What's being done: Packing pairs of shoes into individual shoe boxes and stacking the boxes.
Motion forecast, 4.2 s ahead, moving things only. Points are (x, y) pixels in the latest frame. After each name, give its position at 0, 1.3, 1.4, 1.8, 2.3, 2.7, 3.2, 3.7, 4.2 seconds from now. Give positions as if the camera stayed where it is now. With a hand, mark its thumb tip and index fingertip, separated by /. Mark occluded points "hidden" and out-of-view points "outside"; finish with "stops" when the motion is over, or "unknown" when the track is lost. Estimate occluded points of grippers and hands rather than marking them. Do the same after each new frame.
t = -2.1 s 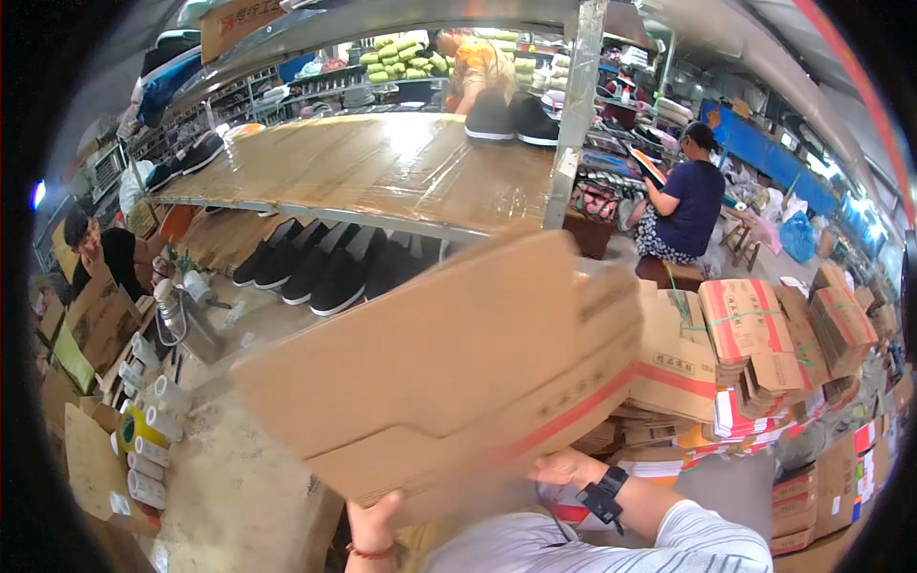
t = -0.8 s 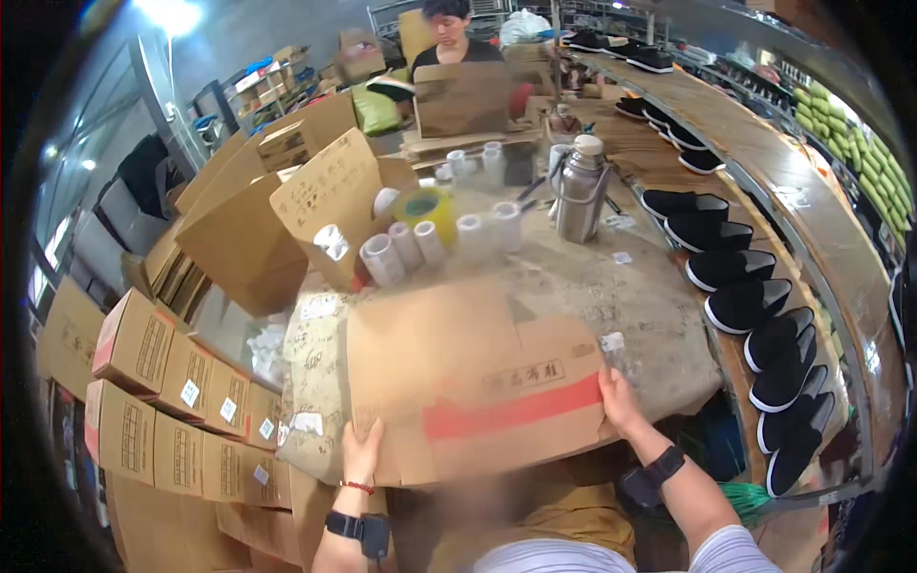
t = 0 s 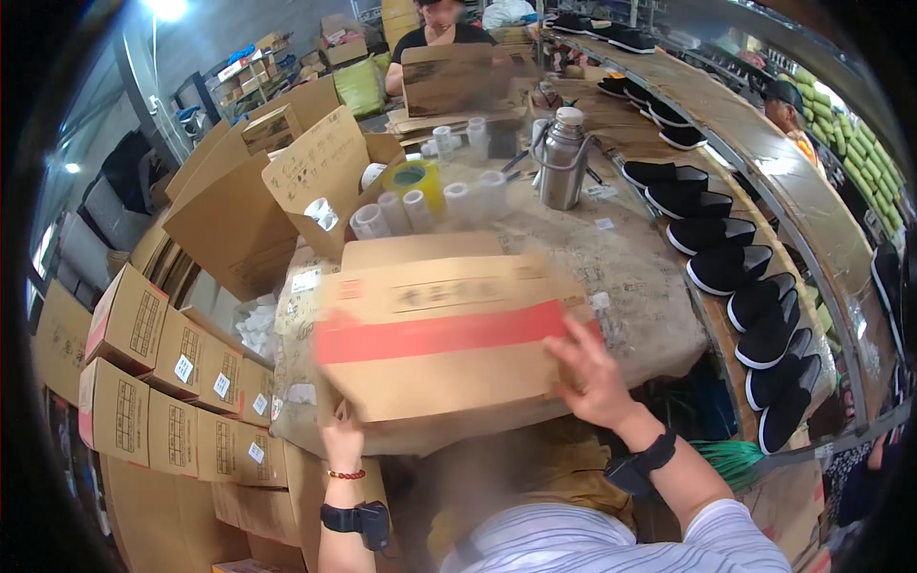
brown shoe box with red stripe: (441, 337) (427, 266) (438, 270) (430, 275) (453, 292) (479, 318) (479, 318) (477, 284) (473, 281)
pair of black slip-on shoes: (765, 318) (765, 318) (765, 318) (765, 318) (765, 318) (765, 318) (765, 318) (765, 318) (742, 303)
left hand: (357, 402)/(340, 387) (308, 257)/(331, 253) (346, 263)/(332, 248) (367, 291)/(332, 247) (378, 336)/(366, 325) (395, 431)/(377, 404) (333, 419)/(318, 406) (480, 355)/(469, 336) (495, 362)/(478, 323)
right hand: (554, 382)/(549, 339) (458, 266)/(455, 231) (463, 283)/(471, 280) (514, 219)/(526, 185) (550, 263)/(565, 230) (641, 306)/(638, 290) (627, 341)/(625, 323) (737, 273)/(746, 267) (782, 277)/(765, 275)

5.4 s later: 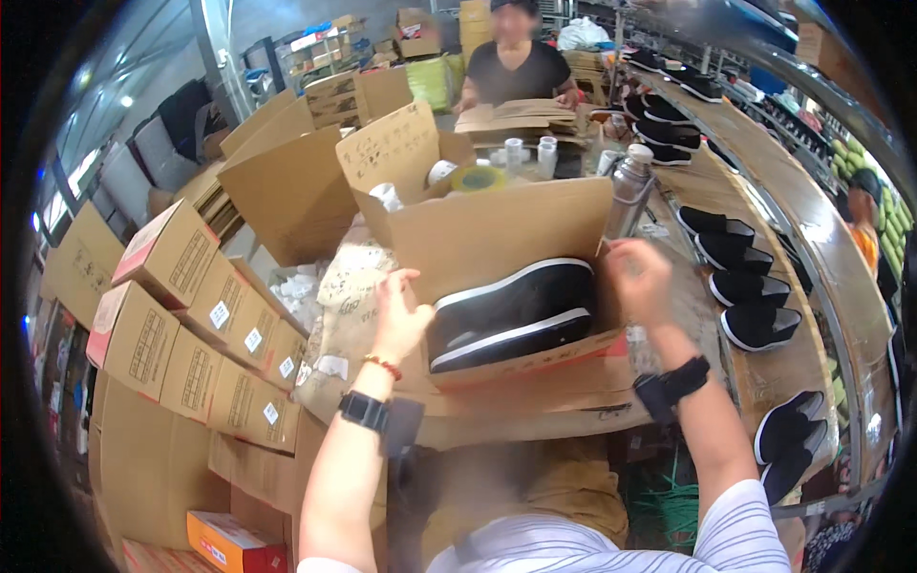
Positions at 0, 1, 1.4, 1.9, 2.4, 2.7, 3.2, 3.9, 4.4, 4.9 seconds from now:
brown shoe box with red stripe: (504, 294) (521, 321) (533, 346) (434, 282) (126, 289) hidden (97, 283) (106, 286) stops
brown shoe box with red stripe: hidden hidden hidden hidden hidden hidden hidden (498, 324) (511, 331) (496, 343)
left hand: (434, 311)/(413, 275) (496, 373)/(496, 299) (503, 403)/(509, 336) (507, 403)/(449, 345) (159, 410)/(168, 374) unknown
right hand: (615, 257)/(613, 258) (574, 342)/(558, 290) (624, 322)/(607, 304) (572, 358)/(533, 328) (540, 334)/(543, 307) (544, 330)/(545, 303) (545, 332)/(548, 305) (579, 321)/(584, 299) (588, 402)/(622, 359) (623, 386)/(623, 352)

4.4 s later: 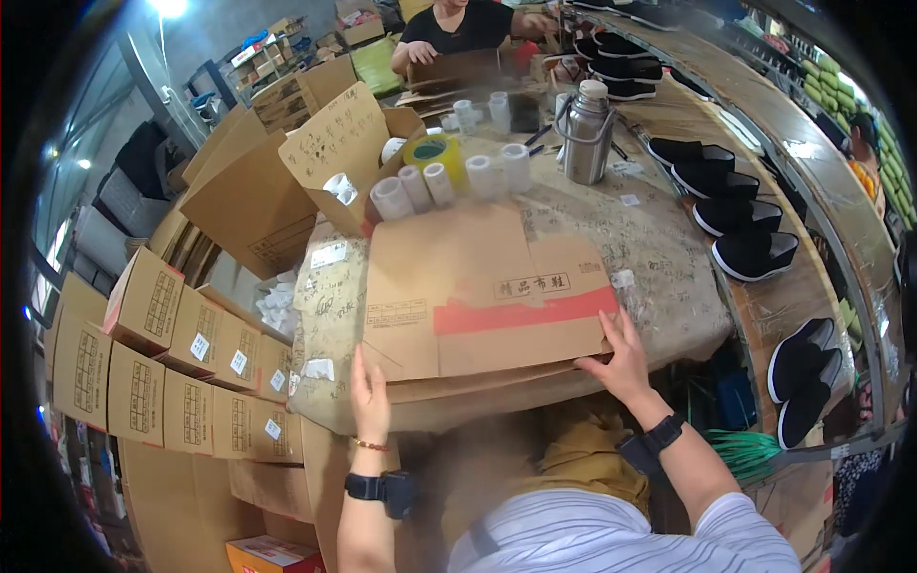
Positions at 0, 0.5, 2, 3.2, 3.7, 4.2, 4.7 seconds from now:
brown shoe box with red stripe: (484, 301) (462, 319) (489, 309) (510, 303) (458, 274) (458, 274) (471, 270)
pair of black slip-on shoes: (747, 235) (747, 235) (747, 235) (730, 261) (691, 295) (464, 262) (485, 298)
left hand: (378, 369)/(357, 348) (368, 380)/(337, 347) (411, 328)/(380, 266) (472, 329)/(440, 272) (597, 364)/(580, 308) (468, 340)/(484, 324) (429, 301)/(367, 255)
right hand: (578, 361)/(606, 310) (607, 343)/(598, 308) (561, 303)/(572, 245) (732, 246)/(719, 243) (672, 310)/(661, 293) (543, 256)/(545, 258) (569, 246)/(571, 231)

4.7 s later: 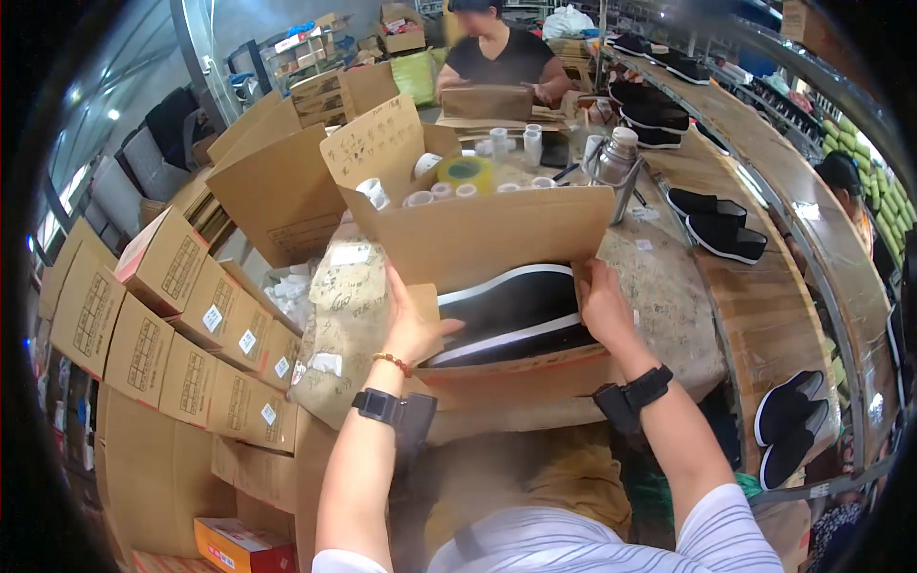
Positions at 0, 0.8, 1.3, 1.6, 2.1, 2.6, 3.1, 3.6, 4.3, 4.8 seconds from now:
brown shoe box with red stripe: (494, 286) (507, 318) (512, 390) (266, 512) (171, 469) (223, 469) hidden hidden hidden hidden
brown shoe box with red stripe: hidden hidden hidden hidden hidden hidden (498, 319) (502, 329) (450, 316) (486, 295)
left hand: (451, 311)/(398, 257) (472, 366)/(480, 292) (444, 463)/(425, 412) outside/(189, 541) (184, 492)/(143, 460) (227, 460)/(222, 454) (256, 473)/(224, 459) (436, 420)/(392, 370) (368, 375)/(348, 343) (363, 281)/(385, 259)
right hand: (589, 277)/(592, 263) (578, 354)/(547, 282) (616, 338)/(587, 329) (402, 456)/(375, 404) (375, 424)/(342, 368) unknown

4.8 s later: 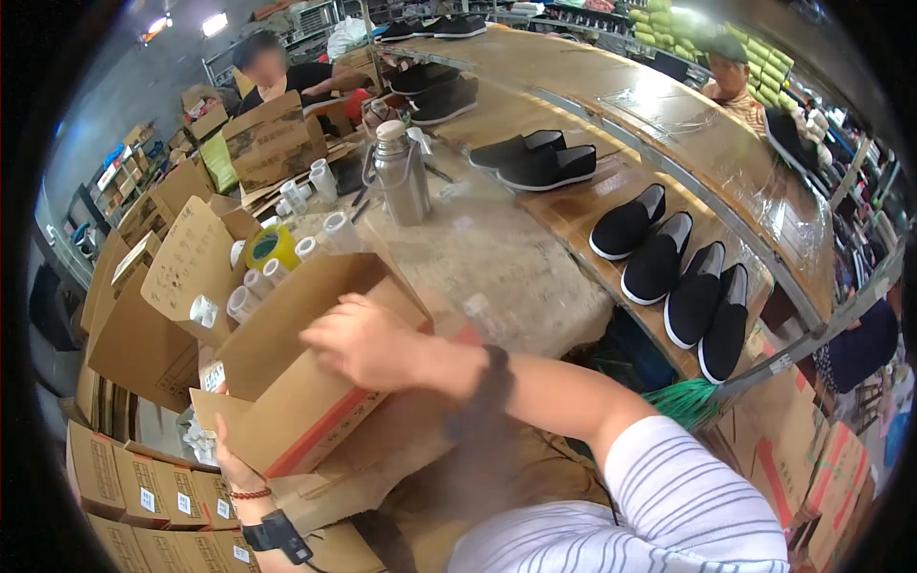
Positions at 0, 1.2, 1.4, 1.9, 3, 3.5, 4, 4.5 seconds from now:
brown shoe box with red stripe: (315, 370) (313, 376) (338, 364) (338, 360) (272, 364) (272, 364) (268, 354) (301, 355)
pair of black slip-on shoes: hidden (687, 256) (687, 256) (660, 249) (325, 317) (269, 396) stops
left hand: (215, 416)/(224, 384) (235, 410)/(211, 382) (301, 395)/(281, 364) (313, 390)/(288, 358) (283, 382)/(253, 355) (244, 406)/(218, 388) (290, 397)/(215, 383) (279, 397)/(233, 384)
right hand: (324, 361)/(315, 344) (367, 320)/(365, 270) (504, 280)/(504, 258) (667, 219)/(663, 218) (442, 307)/(436, 302) (380, 253)/(380, 243) (317, 329)/(295, 315) (383, 294)/(382, 273)

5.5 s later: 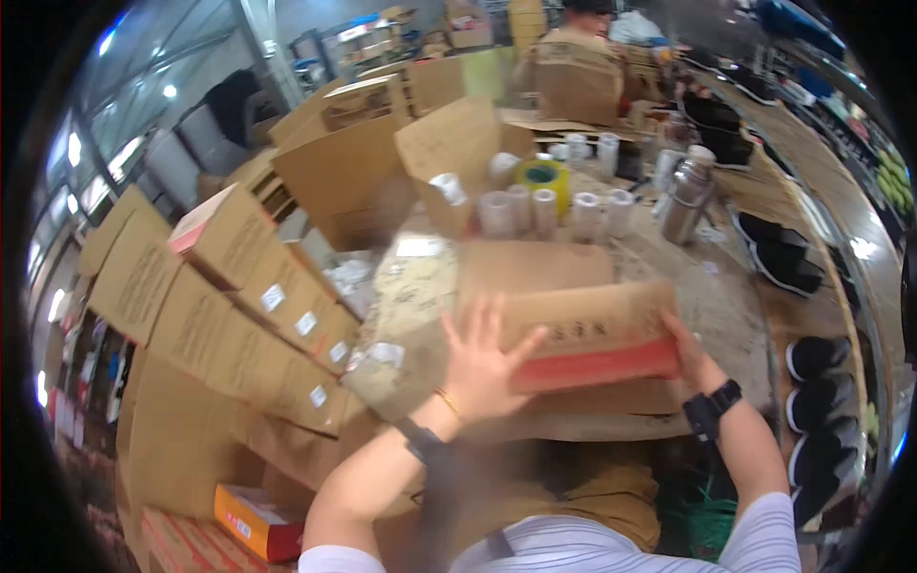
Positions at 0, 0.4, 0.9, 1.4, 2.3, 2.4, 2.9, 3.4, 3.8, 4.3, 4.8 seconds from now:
brown shoe box with red stripe: (580, 338) (437, 228) (210, 166) (185, 186) (211, 185) stops
brown shoe box with red stripe: hidden hidden (550, 328) (550, 328) (573, 326) (547, 314) (556, 299) (581, 314) (573, 317) (562, 338) (558, 319)
left hand: (531, 398)/(544, 329) (540, 340)/(436, 290) (227, 169)/(163, 176) (194, 203)/(166, 165) (459, 375)/(439, 335) (444, 365)/(425, 340) (458, 261)/(477, 260) (510, 303)/(487, 248) (499, 296)/(485, 251) (496, 318)/(496, 272) (532, 335)/(531, 293)
right hand: (662, 316)/(646, 300) (589, 317)/(560, 289) (606, 342)/(615, 313) (593, 355)/(594, 335) (647, 400)/(675, 352) (645, 394)/(657, 347) (611, 327)/(606, 297) (682, 259)/(686, 236) (649, 302)/(664, 248) (636, 325)/(657, 283) (782, 289)/(789, 288)

